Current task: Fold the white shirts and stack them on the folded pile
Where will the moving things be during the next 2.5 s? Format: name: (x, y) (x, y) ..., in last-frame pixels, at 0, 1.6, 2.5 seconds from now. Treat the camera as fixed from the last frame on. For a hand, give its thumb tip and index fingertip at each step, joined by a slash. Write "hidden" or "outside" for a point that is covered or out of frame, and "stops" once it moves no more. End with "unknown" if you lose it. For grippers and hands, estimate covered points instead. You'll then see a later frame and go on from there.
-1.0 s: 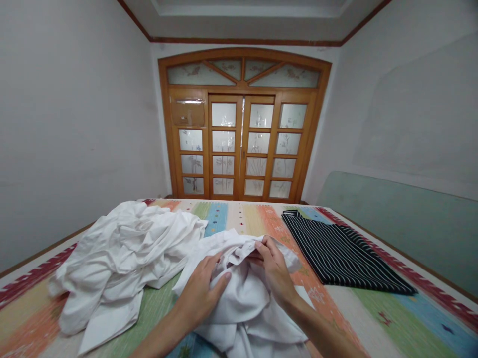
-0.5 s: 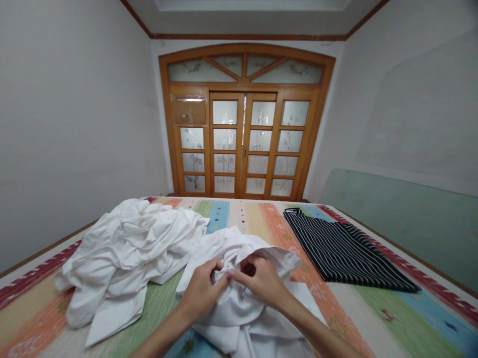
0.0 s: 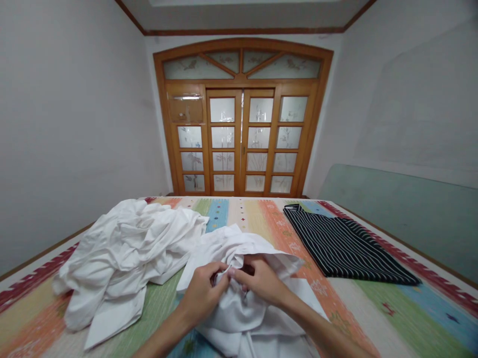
white shirt: (240, 293) (240, 274) (213, 281)
left hand: (232, 272)/(236, 276) (178, 232)/(179, 237) (163, 245)/(162, 233)
right hand: (231, 271)/(235, 277) (271, 230)/(271, 232) (268, 233)/(267, 232)

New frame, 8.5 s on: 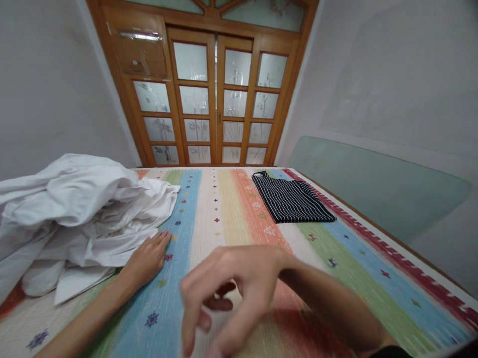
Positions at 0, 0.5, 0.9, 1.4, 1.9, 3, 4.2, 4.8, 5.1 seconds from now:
black shirt with white stripes: (294, 200) (293, 200) (283, 209) (241, 250) (249, 248) (240, 256) (207, 249) (213, 232) (206, 268)
left hand: (159, 250)/(172, 237) (165, 251)/(174, 240) (167, 251)/(176, 241) (168, 255)/(178, 248) (168, 256)/(180, 251) (218, 340)/(236, 302) (163, 176)/(164, 187) (171, 175)/(175, 181) (165, 177)/(171, 178)
right hand: outside/(205, 342) (265, 202)/(270, 197) (256, 212)/(256, 213) (230, 227)/(230, 230) (266, 216)/(268, 205) (217, 201)/(219, 195) (226, 213)/(216, 196) (252, 169)/(255, 164) (197, 251)/(203, 235)

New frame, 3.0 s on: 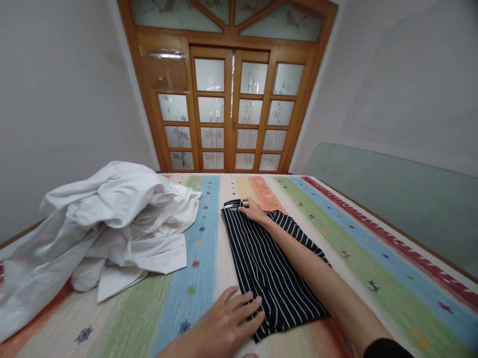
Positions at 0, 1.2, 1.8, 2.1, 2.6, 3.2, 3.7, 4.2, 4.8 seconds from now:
black shirt with white stripes: (273, 268) (248, 259) (254, 242) (263, 282) (245, 266) (246, 270) (243, 270) (258, 262) (259, 262)
left hand: outside/(272, 319) (199, 183)/(198, 194) (211, 183)/(213, 189) (204, 184)/(209, 186) (170, 188)/(172, 187) (222, 237)/(226, 230) (207, 236)/(205, 237) (217, 226)/(210, 226) (227, 239)/(229, 230)
right hand: (240, 209)/(242, 202) (255, 221)/(244, 204) (283, 177)/(284, 173) (232, 259)/(234, 243) (295, 195)/(292, 195) (217, 235)/(206, 224) (228, 234)/(224, 236) (253, 223)/(251, 224) (229, 234)/(234, 237)

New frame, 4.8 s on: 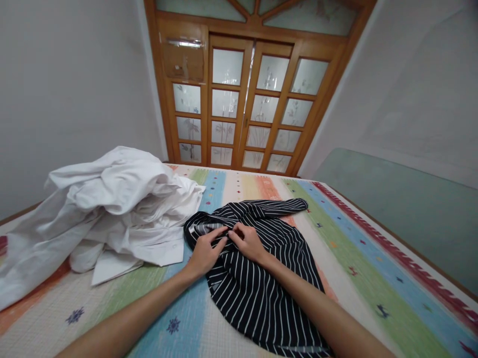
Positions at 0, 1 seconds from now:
left hand: (226, 239)/(229, 229) (201, 223)/(198, 228)
right hand: (229, 233)/(233, 238) (260, 208)/(260, 214)

